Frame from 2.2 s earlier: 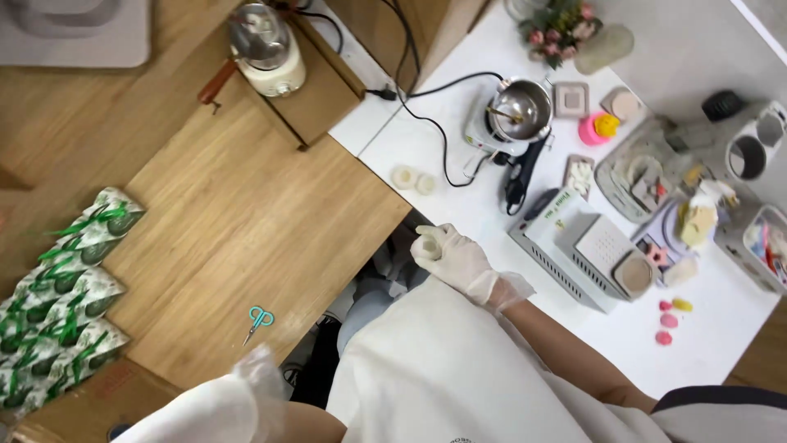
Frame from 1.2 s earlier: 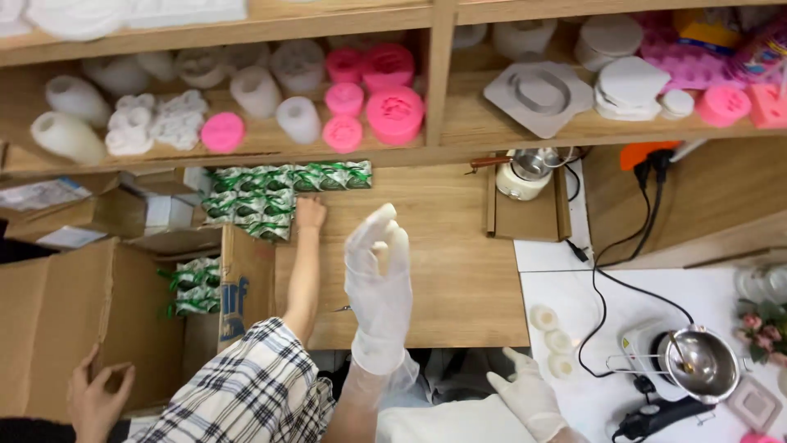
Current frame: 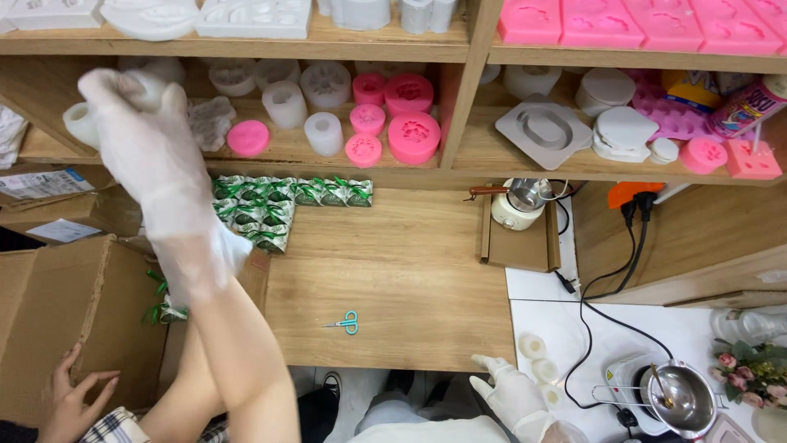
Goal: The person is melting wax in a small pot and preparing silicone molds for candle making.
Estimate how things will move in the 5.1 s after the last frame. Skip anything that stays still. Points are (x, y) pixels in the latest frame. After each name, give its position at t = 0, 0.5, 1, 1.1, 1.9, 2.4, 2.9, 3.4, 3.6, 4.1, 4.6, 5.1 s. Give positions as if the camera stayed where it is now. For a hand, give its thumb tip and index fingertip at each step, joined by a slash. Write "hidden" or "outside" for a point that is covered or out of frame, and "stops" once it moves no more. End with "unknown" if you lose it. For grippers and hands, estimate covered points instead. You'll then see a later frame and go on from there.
small translucent round silicone mold: (145, 89) (460, 257) (547, 259) (561, 262) (659, 289) (553, 411) (546, 414) (583, 406) (579, 404) (581, 399) hidden hidden
left hand: (175, 99)/(137, 86) (472, 271)/(433, 196) (563, 285)/(549, 221) (582, 291)/(567, 226) (663, 315)/(705, 248) (552, 423)/(568, 398) (531, 430)/(561, 390) (497, 409)/(521, 368) (495, 407)/(517, 363) (490, 389)/(500, 344) (488, 343)/(484, 317) (438, 308)/(436, 289)
right hand: (475, 383)/(475, 358) (454, 397)/(454, 370) (483, 398)/(486, 375) (487, 396)/(492, 372) (518, 394)/(530, 374) (547, 426)/(593, 399) (556, 418)/(562, 414) (578, 403)/(596, 400) (573, 400)/(590, 397) (572, 401)/(587, 394) (498, 363)/(497, 351) (453, 341)/(451, 327)

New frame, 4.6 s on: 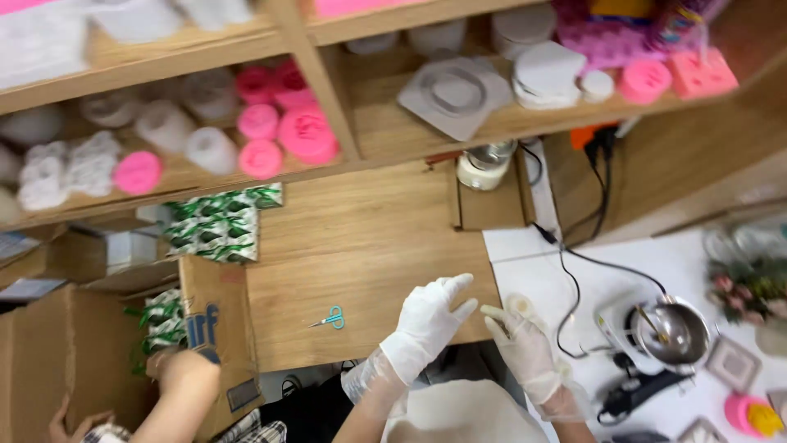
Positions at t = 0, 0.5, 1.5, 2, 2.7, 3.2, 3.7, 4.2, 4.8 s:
left hand: (470, 304)/(464, 279) (404, 283)/(397, 266) (474, 303)/(478, 286) (480, 320)/(487, 311) (478, 368)/(481, 356) (516, 440)/(517, 425) outside/(553, 432) (557, 363)/(559, 338) (561, 323)/(565, 308)
right hand: (487, 320)/(485, 309) (438, 307)/(433, 294) (517, 318)/(517, 303) (528, 385)/(533, 377) (503, 410)/(501, 395) outside outside outside (590, 419)/(593, 413)

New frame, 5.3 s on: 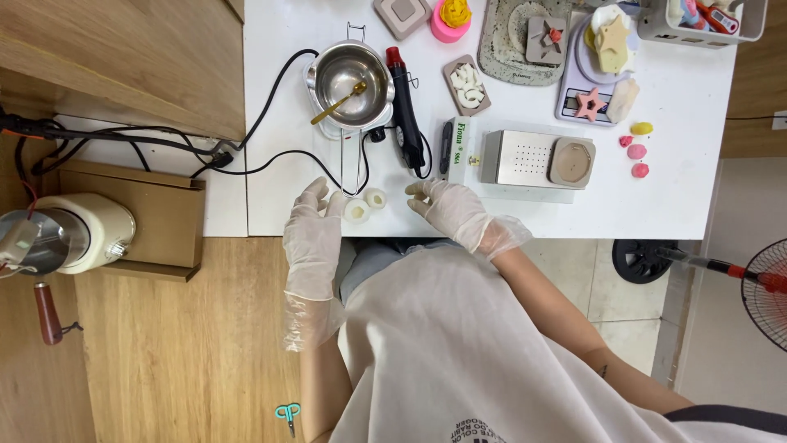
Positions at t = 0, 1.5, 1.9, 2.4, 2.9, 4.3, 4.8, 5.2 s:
round light pink wax piece: (636, 151) (636, 151) (636, 151) (636, 151) (636, 151) (636, 151) (646, 157) (769, 144)
left hand: (340, 198)/(323, 181) (329, 192)/(296, 172) (276, 219)/(250, 213) (300, 229)/(270, 220) (292, 217)/(256, 213) (331, 204)/(325, 190) (302, 210)/(299, 201) (314, 193)/(305, 180)
right hand: (413, 204)/(412, 193) (654, 130)/(652, 117) (577, 118)/(575, 104) (716, 103)/(711, 90) outside (648, 179)/(669, 163) (635, 161)/(644, 162) (768, 156)/(724, 145)

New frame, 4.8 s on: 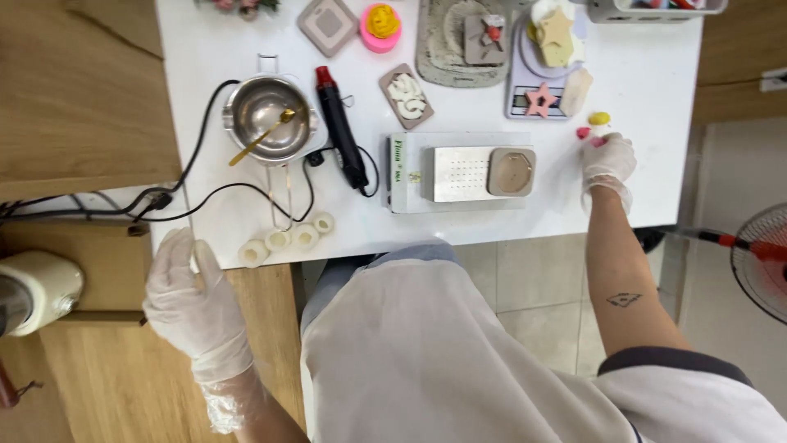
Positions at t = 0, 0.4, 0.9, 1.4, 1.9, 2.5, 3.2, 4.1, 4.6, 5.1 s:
round light pink wax piece: (598, 141) (671, 136) (432, 136) (283, 129) (273, 121) stops
small gold spoon: (262, 137) (262, 137) (262, 137) (254, 133) (227, 125) (219, 142) stops
left hand: (204, 248)/(198, 240) (221, 228)/(209, 216) (237, 182)/(204, 178) (227, 152)/(235, 157) (220, 137)/(220, 144) (229, 145)/(222, 144) (213, 230)/(206, 227) (238, 242)/(233, 240) (262, 232)/(252, 229) (265, 231)/(256, 226)
right hand: (594, 144)/(604, 143) (697, 140)/(653, 131) (453, 137)/(430, 120) (277, 142)/(276, 114) (281, 134)/(293, 124) (367, 156)/(374, 136) (359, 176)/(359, 157) (344, 196)/(346, 181) (352, 203)/(354, 188) (233, 175)/(201, 131)

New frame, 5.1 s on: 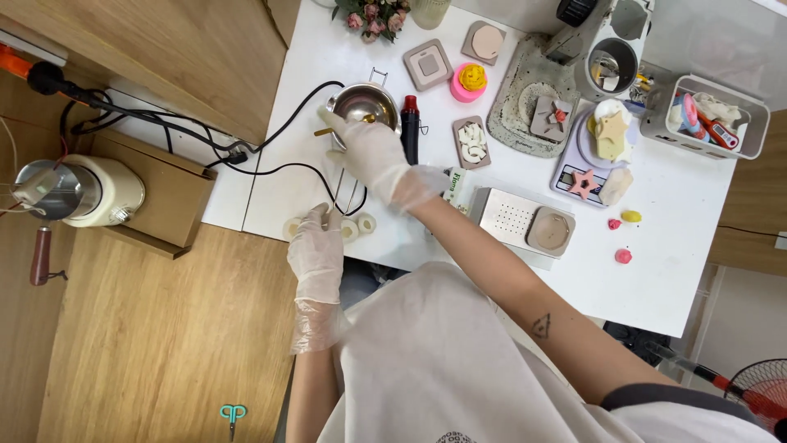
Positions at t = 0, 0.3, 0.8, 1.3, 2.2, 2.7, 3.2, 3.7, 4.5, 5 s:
round light pink wax piece: (369, 129) (369, 129) (369, 129) (365, 120) (362, 127) (356, 121) (358, 120) (361, 126) (363, 112) (363, 112)
small gold spoon: (334, 128) (346, 117) (366, 100) (367, 105) (366, 109) (359, 99) (360, 101) (362, 108) (363, 100) (363, 99)
left hand: (335, 213)/(324, 207) (335, 208)/(324, 203) (346, 182)/(355, 186) (346, 186)/(341, 181) (343, 194)/(336, 189) (342, 187)/(342, 187) (331, 179)/(333, 183) (312, 176)/(309, 175) stops
right hand: (332, 155)/(324, 110) (318, 128)/(323, 120) (375, 90)/(373, 97) (384, 90)/(386, 98) (372, 103)/(377, 111) (364, 94)/(370, 94) (366, 96)/(371, 101) (367, 102)/(373, 111) (363, 95)/(367, 109) (365, 95)/(370, 106)

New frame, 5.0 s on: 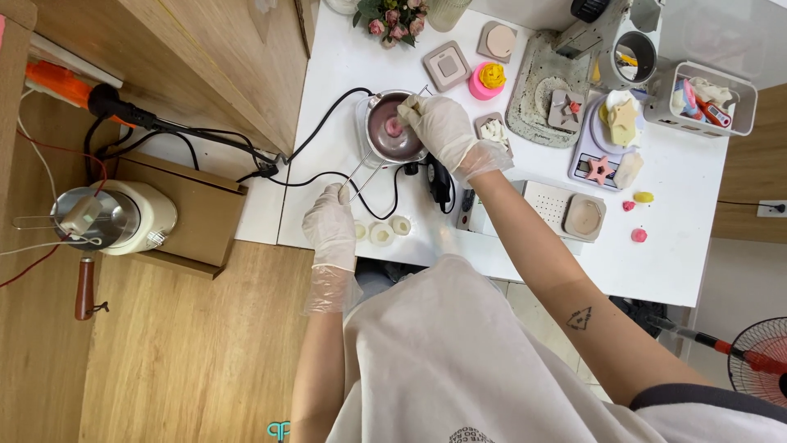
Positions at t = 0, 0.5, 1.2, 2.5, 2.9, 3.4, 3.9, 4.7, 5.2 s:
round light pink wax piece: (393, 126) (389, 126) (389, 126) (408, 129) (413, 141) (420, 146) (419, 137) (424, 147) (415, 137)
small gold spoon: (406, 114) (404, 113) (401, 113) (423, 126) hidden hidden hidden (434, 138) (428, 133)
left hand: (343, 189)/(337, 190) (342, 189)/(334, 188) (317, 208)/(309, 206) (325, 200)/(311, 209) (331, 191)/(313, 203) (333, 191)/(303, 193) stops
right hand: (401, 109)/(405, 119) (398, 106)/(402, 115) (396, 108)/(399, 112) (419, 127)/(422, 123) (416, 122)/(420, 127) (427, 129)/(430, 133) (430, 135)/(433, 138) (440, 132)/(437, 140) (433, 133)/(432, 135)

